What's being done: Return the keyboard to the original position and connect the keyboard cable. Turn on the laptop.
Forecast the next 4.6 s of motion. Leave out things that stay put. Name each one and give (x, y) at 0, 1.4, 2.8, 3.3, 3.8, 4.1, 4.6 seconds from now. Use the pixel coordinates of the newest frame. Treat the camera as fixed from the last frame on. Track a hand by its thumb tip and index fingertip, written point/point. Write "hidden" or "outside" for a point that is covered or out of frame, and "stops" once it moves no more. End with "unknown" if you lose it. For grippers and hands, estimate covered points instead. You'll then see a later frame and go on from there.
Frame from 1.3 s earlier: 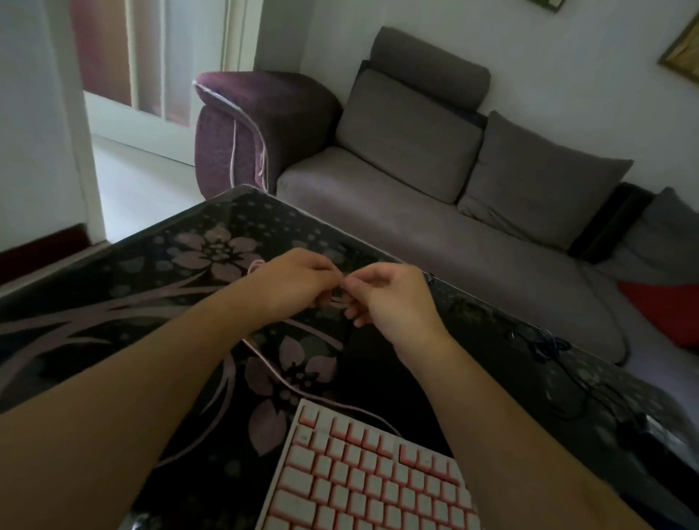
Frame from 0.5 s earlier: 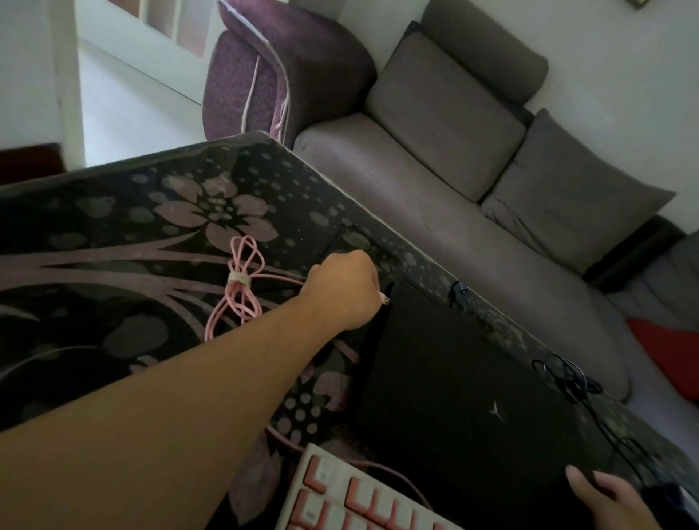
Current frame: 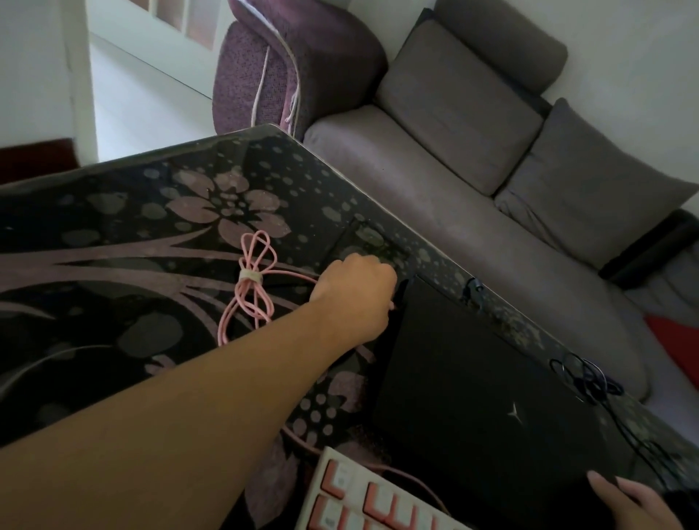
white and pink keyboard: (371, 505) (371, 505) outside outside outside outside outside
black laptop: (497, 410) (497, 410) (497, 410) (497, 410) (497, 410) (497, 410) (630, 480)

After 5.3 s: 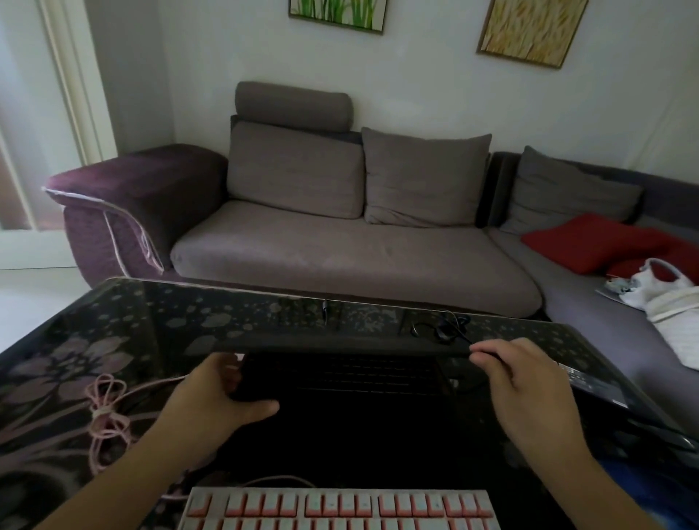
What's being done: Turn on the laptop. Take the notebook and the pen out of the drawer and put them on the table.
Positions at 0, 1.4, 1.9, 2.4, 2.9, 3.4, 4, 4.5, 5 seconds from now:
black laptop: (349, 382) (348, 343) (350, 342) (344, 340) (332, 311) stops
left hand: (285, 418)/(256, 369) (279, 438)/(247, 372) (278, 446)/(250, 378) (277, 442)/(251, 383) outside outside outside outside outside
right hand: (477, 353)/(469, 349) (442, 231)/(447, 253) (443, 230)/(445, 248) (477, 255)/(491, 258) outside outside outside outside outside

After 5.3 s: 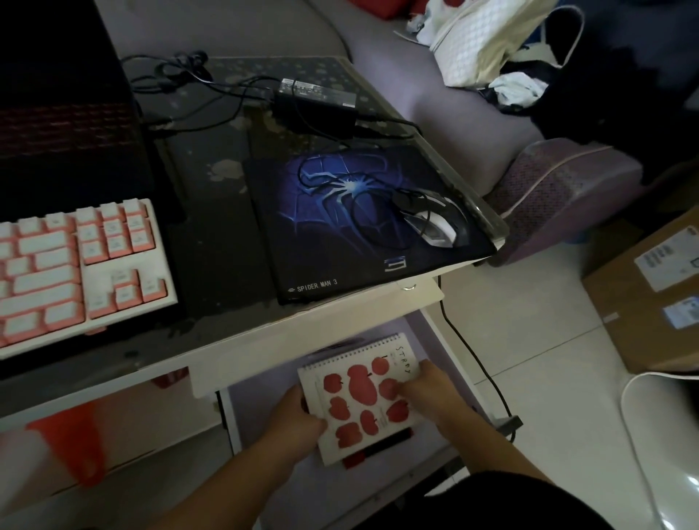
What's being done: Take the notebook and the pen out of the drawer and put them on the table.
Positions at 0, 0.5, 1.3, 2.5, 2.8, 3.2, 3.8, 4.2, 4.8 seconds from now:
spiral notebook with apple cover: (363, 396) (410, 403) (279, 213) (285, 220) stops
black marker with red cap: (378, 447) (378, 447) hidden (322, 400) (308, 388) (309, 390) (320, 363) (319, 369) (393, 321)
clear plastic pens: hidden hidden hidden hidden hidden hidden (340, 357) (362, 369) (439, 251)
left hand: (321, 430)/(345, 401) (357, 417)/(345, 374) (258, 247)/(223, 215) (314, 413)/(304, 426) (298, 402)/(292, 418) (302, 403)/(298, 418) (316, 376)/(320, 382) (318, 385)/(318, 397) (415, 282)/(454, 291)
right hand: (392, 388)/(406, 377) (474, 394)/(460, 364) (446, 266)/(428, 260) (357, 384)/(348, 328) (347, 378)/(333, 331) (344, 381)/(334, 328) (356, 388)/(347, 355) (373, 383)/(368, 383) (442, 282)/(424, 278)

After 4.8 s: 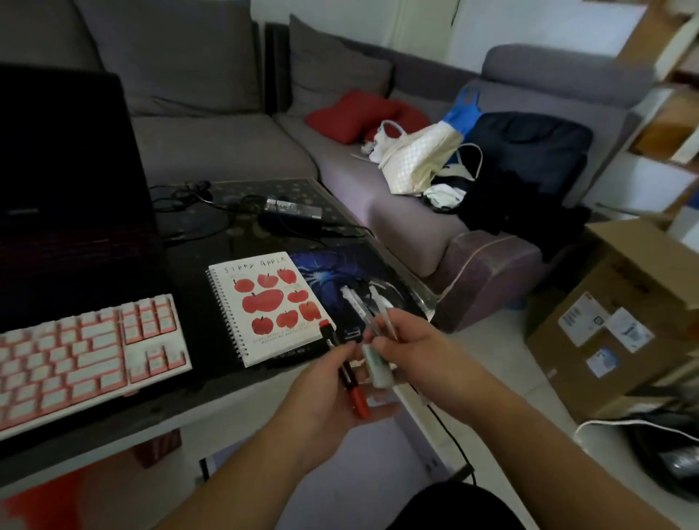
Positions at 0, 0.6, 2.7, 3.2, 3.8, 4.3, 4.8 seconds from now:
black marker with red cap: (344, 369) (262, 341) (263, 371) (285, 384) (296, 375) (296, 373) (335, 376)
clear plastic pens: (371, 322) (285, 333) (282, 382) (301, 395) (310, 387) (308, 389) (355, 410)
white and teal eraser: (378, 368) (288, 343) (289, 380) (302, 408) hidden hidden hidden
clear protractor and set square: hidden hidden (311, 426) (315, 441) (319, 454) (334, 455) (347, 345)
left hand: (359, 344)/(385, 348) (268, 302)/(299, 295) (295, 354)/(313, 352) (316, 372)/(331, 372) (327, 369)/(341, 370) (326, 367)/(339, 371) (330, 323)/(371, 329)
right hand: (375, 342)/(364, 340) (289, 305)/(278, 329) unknown

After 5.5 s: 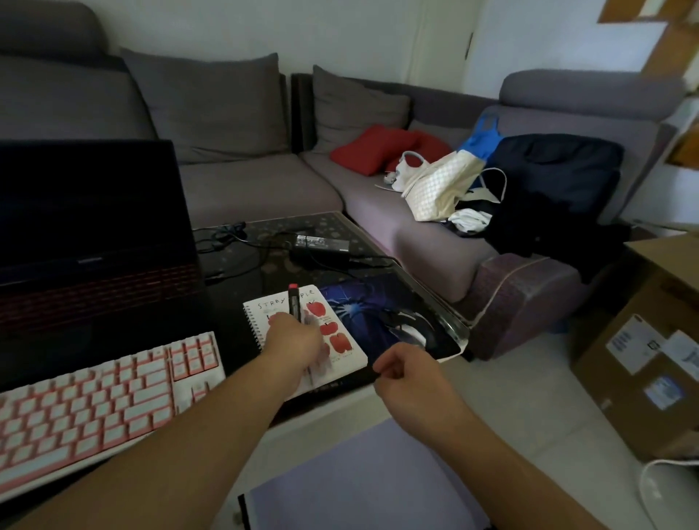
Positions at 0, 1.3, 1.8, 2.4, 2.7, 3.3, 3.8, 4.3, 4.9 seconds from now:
table drawer: (355, 486) outside (390, 437) (383, 428) (367, 433) (326, 445) stops
black marker with red cap: (295, 308) (304, 337) stops
clear plastic pens: (308, 366) (318, 350) (318, 350) (318, 350) (318, 350) (318, 350) (318, 350) (317, 355) (314, 361)
left hand: (320, 328)/(307, 326) (377, 434)/(389, 423) (369, 468)/(364, 397) (361, 432)/(371, 409) (365, 429)/(367, 424) (146, 340)/(164, 317) (218, 336)/(232, 325) (302, 341)/(254, 308) (319, 338)/(257, 328)
right hand: (383, 384)/(372, 371) outside (405, 451)/(406, 428) (396, 439)/(384, 423) (390, 433)/(379, 443) (288, 347)/(269, 340) (342, 317)/(355, 316) (323, 334)/(342, 326) (324, 337)/(336, 337)

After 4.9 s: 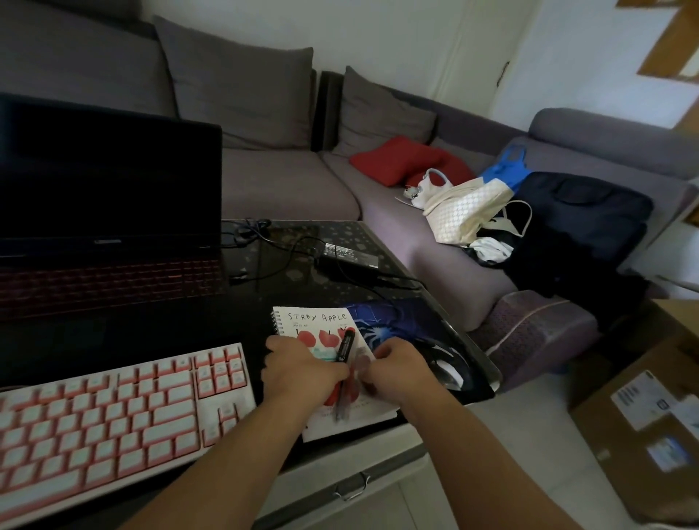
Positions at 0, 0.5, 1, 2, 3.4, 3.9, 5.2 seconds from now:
spiral notebook with apple cover: (333, 368) (340, 359) (281, 323) outside outside outside outside
black marker with red cap: (341, 358) (336, 350) (271, 308) outside outside outside outside
clear plastic pens: (347, 391) (350, 370) (286, 329) outside outside outside outside
white and teal eraser: (323, 353) (310, 342) (241, 301) outside outside outside outside
clear protractor and set square: (366, 369) (375, 359) (321, 321) outside outside outside outside
left hand: (358, 368)/(287, 345) (347, 364)/(300, 339) (299, 327)/(256, 312) outside outside outside outside
right hand: (361, 366)/(372, 366) (368, 365)/(380, 346) (300, 324)/(309, 306) outside outside outside outside

